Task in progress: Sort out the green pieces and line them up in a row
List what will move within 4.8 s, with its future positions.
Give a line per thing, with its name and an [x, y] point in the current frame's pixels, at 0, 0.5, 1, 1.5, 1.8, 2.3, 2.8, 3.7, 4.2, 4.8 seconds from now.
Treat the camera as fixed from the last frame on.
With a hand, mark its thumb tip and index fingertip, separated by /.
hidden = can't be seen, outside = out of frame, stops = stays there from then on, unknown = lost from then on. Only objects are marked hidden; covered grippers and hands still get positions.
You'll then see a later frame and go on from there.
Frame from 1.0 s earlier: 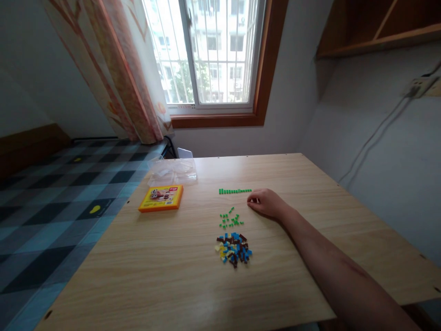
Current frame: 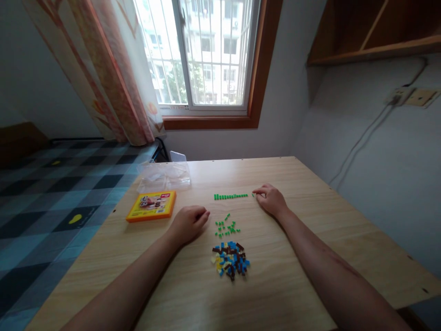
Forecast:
small green brick: [229, 215] [229, 215] [229, 215] [229, 215] [229, 215] [229, 215] [229, 215] [239, 210] [242, 210] [254, 194]
right hand: [257, 194]/[252, 194] [253, 195]/[248, 194] [252, 195]/[248, 194] [253, 195]/[247, 194] [254, 194]/[248, 192] [253, 195]/[247, 195] [254, 195]/[247, 193] [244, 209]/[238, 212] [246, 211]/[241, 214] [256, 195]/[253, 197]

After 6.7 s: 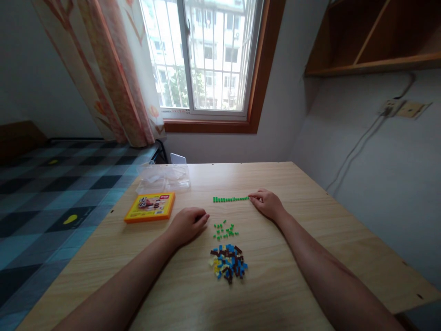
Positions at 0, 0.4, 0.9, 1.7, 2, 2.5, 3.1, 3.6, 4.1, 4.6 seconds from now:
small green brick: [225, 222] [225, 222] [243, 211] [255, 204] [255, 201] [252, 198] stops
left hand: [208, 216]/[201, 226] [208, 217]/[201, 226] [208, 217]/[202, 226] [208, 218]/[202, 227] [207, 218]/[202, 227] [207, 218]/[202, 226] [208, 218]/[201, 226] [208, 218]/[202, 227] [209, 217]/[205, 225] [210, 223]/[212, 223]
right hand: [252, 198]/[249, 197] [233, 218]/[228, 219] [247, 212]/[244, 215] [258, 206]/[255, 206] [257, 203]/[254, 204] [255, 198]/[252, 199] [253, 198]/[250, 198] [253, 197]/[250, 199] [246, 207]/[242, 208] [228, 230]/[220, 229]

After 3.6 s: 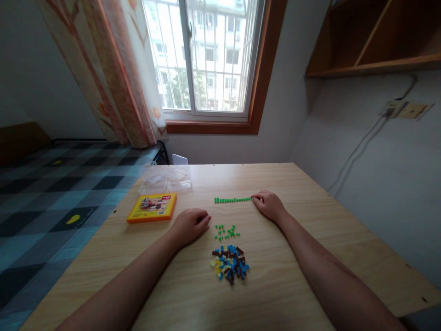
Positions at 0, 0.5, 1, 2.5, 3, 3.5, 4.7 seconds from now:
small green brick: [223, 227] [223, 227] [221, 228] [226, 219] [226, 222] [230, 223] [230, 219]
left hand: [209, 218]/[203, 227] [210, 218]/[206, 225] [211, 223]/[213, 224] [214, 228]/[216, 231] [211, 228]/[222, 228] [211, 224]/[220, 224] [212, 220]/[213, 222]
right hand: [254, 198]/[251, 199] [247, 207]/[243, 209] [229, 231]/[221, 229] [231, 218]/[227, 218] [227, 220]/[226, 221] [233, 217]/[232, 219] [232, 219]/[229, 219]

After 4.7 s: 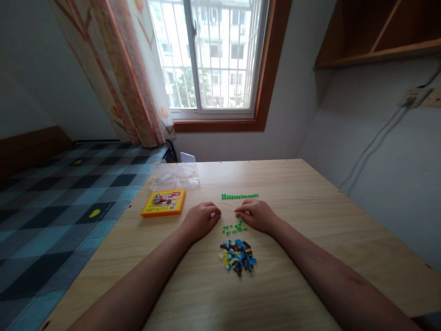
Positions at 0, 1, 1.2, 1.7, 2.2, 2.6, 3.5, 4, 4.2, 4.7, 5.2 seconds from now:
small green brick: [221, 216] [229, 215] stops
left hand: [219, 215]/[220, 217] [221, 217]/[229, 214] [222, 219]/[230, 216] [224, 219]/[230, 218] [223, 220]/[229, 220] [228, 230]/[237, 232] [231, 233]/[241, 234] [227, 228]/[238, 228] [225, 221]/[234, 220] [223, 217]/[230, 213] [223, 218]/[230, 218]
right hand: [238, 214]/[236, 214] [243, 221]/[241, 221] [243, 221]/[241, 222] [244, 215]/[240, 216] [242, 224]/[240, 225] [242, 220]/[239, 220] stops

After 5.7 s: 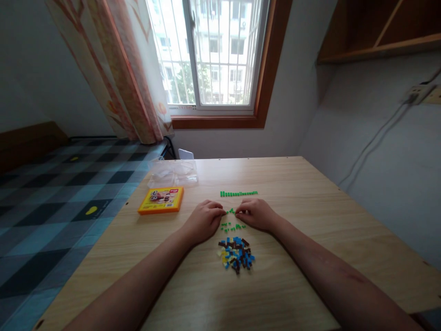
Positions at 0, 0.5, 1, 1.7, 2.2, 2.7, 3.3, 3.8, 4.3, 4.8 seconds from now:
small green brick: hidden hidden [239, 226] [239, 226] [239, 226] [239, 226] [240, 219] [239, 219] [238, 215] [236, 210]
left hand: [222, 216]/[228, 216] [221, 216]/[228, 216] [222, 216]/[229, 215] [221, 219]/[230, 218] [223, 232]/[238, 231] [225, 231]/[239, 232] [225, 226]/[236, 222] [229, 224]/[235, 220] [221, 211]/[227, 206] [220, 210]/[226, 206]
right hand: [238, 216]/[237, 217] [239, 212]/[238, 213] [237, 213]/[236, 215] [241, 214]/[238, 215] [242, 224]/[248, 225] [242, 225]/[249, 226] [241, 216]/[250, 220] [242, 219]/[241, 218] [241, 216]/[240, 218] [247, 204]/[246, 206]

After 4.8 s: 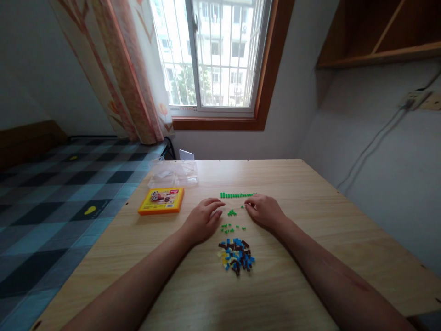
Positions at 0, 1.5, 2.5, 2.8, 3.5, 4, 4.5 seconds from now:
left hand: [221, 211]/[226, 207] [216, 222]/[225, 226] [212, 224]/[222, 226] [214, 221]/[222, 222] [225, 233]/[228, 231] [224, 223]/[226, 226] [224, 215]/[221, 217]
right hand: [247, 205]/[246, 207] [238, 222]/[233, 223] [232, 230]/[226, 229] [230, 227]/[227, 229] [247, 208]/[246, 210] [247, 214]/[245, 216] [246, 212]/[243, 214]

